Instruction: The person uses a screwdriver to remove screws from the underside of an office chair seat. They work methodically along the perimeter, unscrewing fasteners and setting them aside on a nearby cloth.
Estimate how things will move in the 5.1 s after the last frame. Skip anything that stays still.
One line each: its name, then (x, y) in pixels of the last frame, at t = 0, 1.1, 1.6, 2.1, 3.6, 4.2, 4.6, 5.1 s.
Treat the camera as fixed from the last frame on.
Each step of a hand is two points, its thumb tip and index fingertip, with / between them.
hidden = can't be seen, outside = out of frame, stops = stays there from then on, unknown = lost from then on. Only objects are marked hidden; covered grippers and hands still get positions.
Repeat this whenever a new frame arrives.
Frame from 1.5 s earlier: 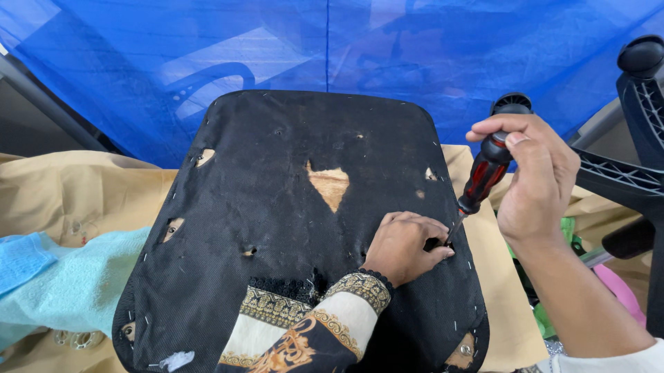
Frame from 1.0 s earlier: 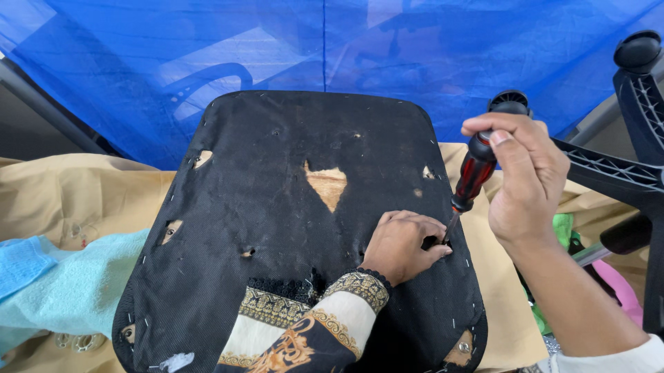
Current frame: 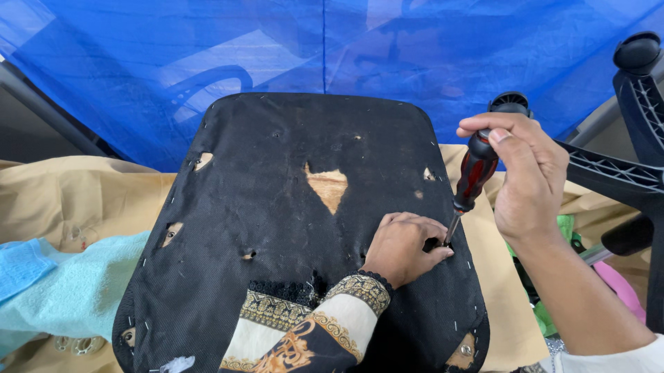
red and black screwdriver: (474, 176) (470, 176) (475, 174) (470, 176) (478, 173) (479, 179) (473, 181) (463, 190)
right hand: (494, 134)/(467, 127) (489, 134)/(465, 128) (509, 136)/(481, 116) (492, 130)/(469, 125) (513, 134)/(491, 124) (490, 136)/(501, 109) (463, 144)/(472, 122) (451, 161)/(465, 136)

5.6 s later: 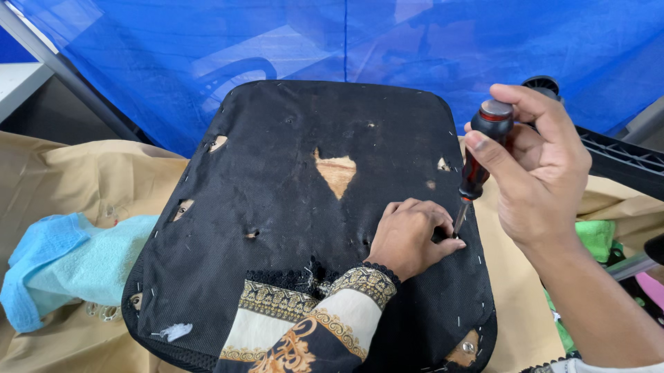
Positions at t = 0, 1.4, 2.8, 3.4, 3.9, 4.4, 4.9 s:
red and black screwdriver: (478, 163) (496, 162) (487, 160) stops
right hand: (473, 137)/(498, 93) (534, 129)/(521, 100) (524, 120)/(488, 100) (530, 117)/(494, 101) (496, 122)/(512, 80) (472, 139)/(496, 107) (507, 139)/(516, 105)

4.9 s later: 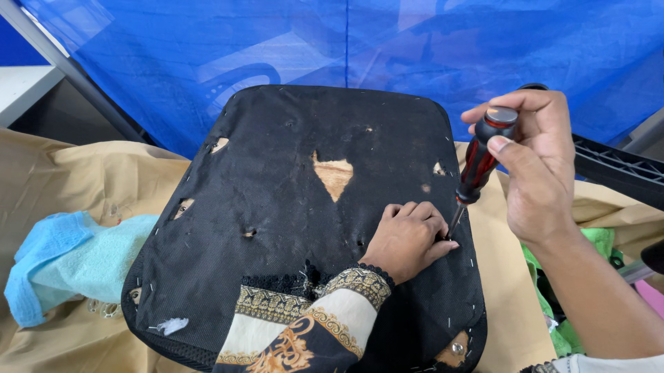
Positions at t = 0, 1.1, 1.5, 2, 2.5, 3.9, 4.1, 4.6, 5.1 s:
red and black screwdriver: (479, 165) (469, 184) (376, 252) (456, 175) (472, 166) (468, 160) (464, 160) (445, 156) (463, 161)
left hand: (455, 248)/(440, 239) (442, 246)/(445, 240) (434, 255)/(435, 241) (447, 254)/(441, 237) (448, 245)/(446, 238) (454, 251)/(445, 235) stops
right hand: (497, 141)/(506, 109) (498, 129)/(472, 131) (357, 280)/(379, 247) (434, 177)/(445, 172) (448, 165)/(458, 154) (448, 162)/(462, 157) (441, 166)/(457, 158) (440, 167)/(460, 126) (445, 160)/(456, 161)

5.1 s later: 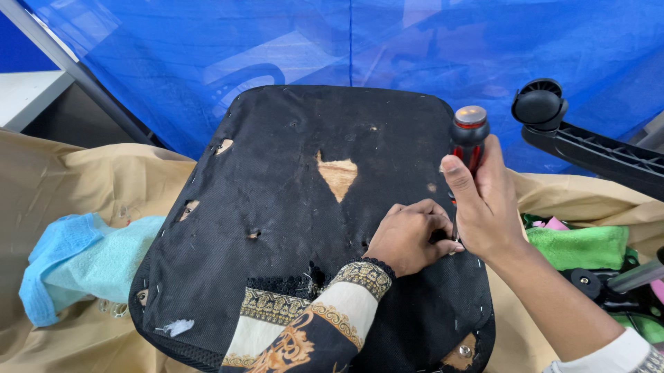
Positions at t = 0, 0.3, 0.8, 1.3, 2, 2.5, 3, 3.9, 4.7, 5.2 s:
red and black screwdriver: (466, 161) (450, 163) (466, 157) (457, 169) (456, 167) (457, 167) (470, 167) (449, 163) (468, 156) (469, 156)
right hand: (447, 160)/(459, 161) (437, 169)/(437, 161) (454, 163)/(449, 152) (429, 175)/(439, 169) (429, 171)/(439, 173) (429, 170)/(439, 176) (445, 173)/(456, 160) (440, 181)/(446, 149) (460, 172)/(456, 145) (448, 177)/(462, 158)

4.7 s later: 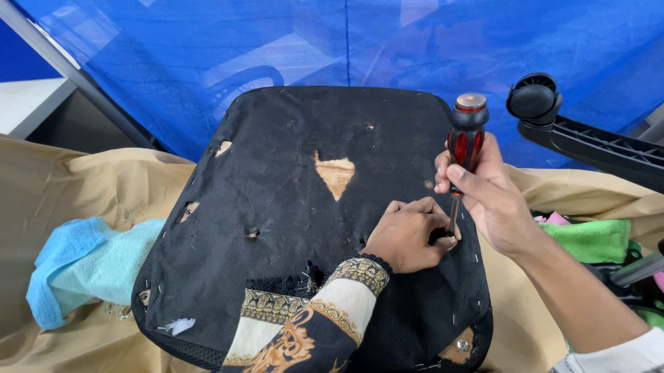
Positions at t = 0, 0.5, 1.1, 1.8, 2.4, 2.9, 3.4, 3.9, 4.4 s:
red and black screwdriver: (464, 153) (465, 153) (464, 153) (476, 160) (472, 155) (476, 156) (482, 156) (470, 153) (457, 153)
left hand: (447, 247)/(445, 236) (461, 245)/(439, 234) (447, 240)/(446, 237) (454, 242)/(439, 233) (454, 245)/(442, 232) (453, 243)/(442, 233) (446, 238)/(446, 232) (457, 244)/(438, 231) (450, 241)/(442, 233)
right hand: (455, 169)/(452, 142) (444, 174)/(458, 155) (465, 169)/(451, 144) (451, 181)/(460, 149) (466, 174)/(461, 144) (452, 178)/(468, 147) (490, 175)/(470, 132) (448, 165)/(462, 142) (448, 169)/(462, 113)

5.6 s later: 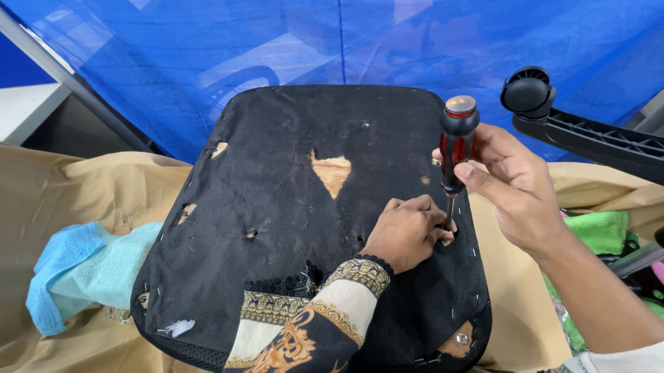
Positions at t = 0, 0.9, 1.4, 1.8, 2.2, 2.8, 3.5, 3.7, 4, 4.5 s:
red and black screwdriver: (455, 152) (481, 154) (487, 160) (483, 159) (479, 158) (480, 160) (483, 161) (485, 167) (496, 167) (474, 160)
left hand: (445, 234)/(447, 232) (448, 236)/(447, 228) (460, 243)/(439, 233) (452, 238)/(443, 230) (446, 235)/(447, 227) (439, 234)/(450, 225) (447, 238)/(453, 231) stops
right hand: (464, 170)/(454, 135) (495, 151)/(478, 114) (466, 148)/(484, 120) (479, 139)/(497, 92) (475, 143)/(480, 96) (489, 123)/(484, 107) (486, 121)/(523, 101) (477, 115)/(534, 105) (492, 98)/(523, 106) (488, 110)/(490, 102)

